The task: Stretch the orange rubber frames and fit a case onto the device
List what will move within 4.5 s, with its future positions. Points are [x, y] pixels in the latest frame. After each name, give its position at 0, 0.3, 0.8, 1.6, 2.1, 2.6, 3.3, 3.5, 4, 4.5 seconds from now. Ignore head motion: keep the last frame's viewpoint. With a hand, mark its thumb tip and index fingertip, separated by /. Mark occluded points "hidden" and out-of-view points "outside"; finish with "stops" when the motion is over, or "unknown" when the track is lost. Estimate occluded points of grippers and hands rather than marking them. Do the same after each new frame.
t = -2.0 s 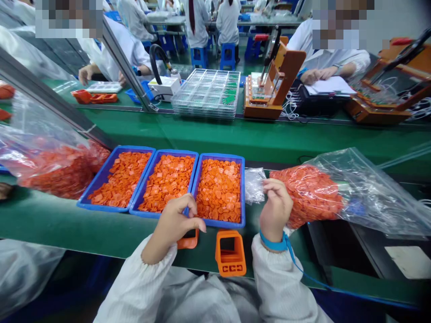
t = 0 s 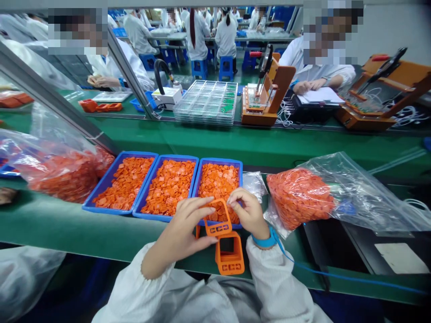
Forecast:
orange rectangular frame with button holes: [218, 217] [222, 209] [229, 204] [227, 202] [230, 202] [229, 204] [225, 213] [225, 213] [226, 214] [223, 211]
small orange button piece: hidden hidden hidden hidden [124, 183] [200, 212] [213, 205] hidden hidden hidden
left hand: [216, 238]/[215, 214] [221, 225]/[221, 203] [142, 185]/[145, 183] [134, 185]/[134, 187] [127, 183]/[123, 183] [195, 211]/[194, 213] [212, 206]/[210, 203] [215, 203]/[220, 209] [209, 202]/[216, 209] [181, 197]/[188, 191]
right hand: [230, 199]/[230, 204] [233, 194]/[228, 195] [242, 186]/[225, 187] [243, 193]/[223, 192] [246, 194]/[226, 193] [245, 194]/[230, 190] [235, 240]/[238, 218] [232, 240]/[239, 220] [235, 237]/[239, 217] [232, 230]/[233, 210]

